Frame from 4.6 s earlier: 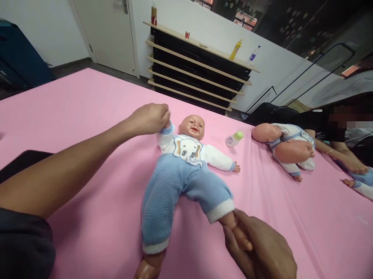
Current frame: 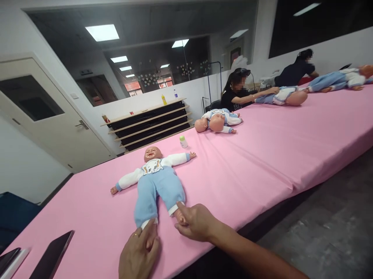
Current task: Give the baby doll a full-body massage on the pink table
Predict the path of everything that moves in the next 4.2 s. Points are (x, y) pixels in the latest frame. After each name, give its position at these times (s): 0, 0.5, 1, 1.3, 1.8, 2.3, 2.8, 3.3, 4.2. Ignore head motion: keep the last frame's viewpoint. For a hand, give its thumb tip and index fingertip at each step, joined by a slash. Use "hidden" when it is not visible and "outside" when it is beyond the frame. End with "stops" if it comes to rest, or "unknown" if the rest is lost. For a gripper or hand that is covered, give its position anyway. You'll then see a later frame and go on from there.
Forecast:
right hand: (179, 225)/(178, 203) (179, 230)/(179, 206) (180, 224)/(183, 215) (189, 212)/(188, 200) (192, 207)/(191, 198) (188, 202)/(188, 197) (172, 157)/(172, 156) (168, 163)/(167, 162) (168, 164)/(167, 163)

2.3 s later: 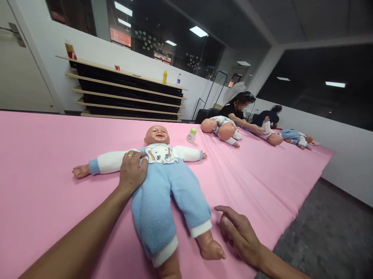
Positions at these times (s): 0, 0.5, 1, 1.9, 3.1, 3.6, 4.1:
right hand: (224, 219)/(216, 210) (195, 151)/(191, 149) (184, 156)/(181, 153) stops

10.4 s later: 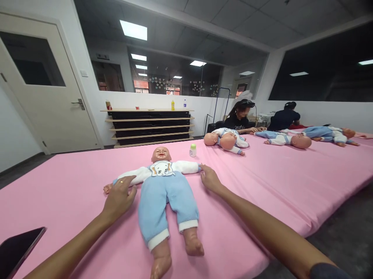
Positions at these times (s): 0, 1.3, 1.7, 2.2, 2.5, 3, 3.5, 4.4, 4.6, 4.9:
baby doll in blue and white elephant romper: (164, 183) (159, 191) stops
left hand: (135, 187)/(138, 177) (203, 161)/(201, 162) (203, 164)/(202, 165) (201, 168)/(203, 160) (202, 167)/(200, 166) (201, 173)/(198, 171) (201, 171)/(198, 170) (200, 166)/(198, 167) stops
right hand: (202, 174)/(198, 166) (201, 160)/(200, 165) (203, 159)/(201, 166) stops

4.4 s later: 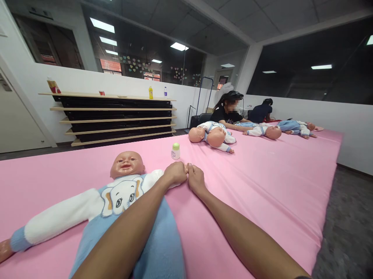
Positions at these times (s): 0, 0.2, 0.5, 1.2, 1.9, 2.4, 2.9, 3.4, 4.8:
baby doll in blue and white elephant romper: (126, 221) (126, 221) (126, 222) (126, 223) (121, 227) (126, 223) stops
left hand: (186, 175)/(183, 176) (186, 175)/(184, 175) (184, 178)/(184, 177) (183, 180)/(183, 179) (184, 180)/(182, 179) (183, 181)/(183, 178) (183, 179)/(183, 178) (183, 180)/(183, 178) (189, 163)/(185, 170)

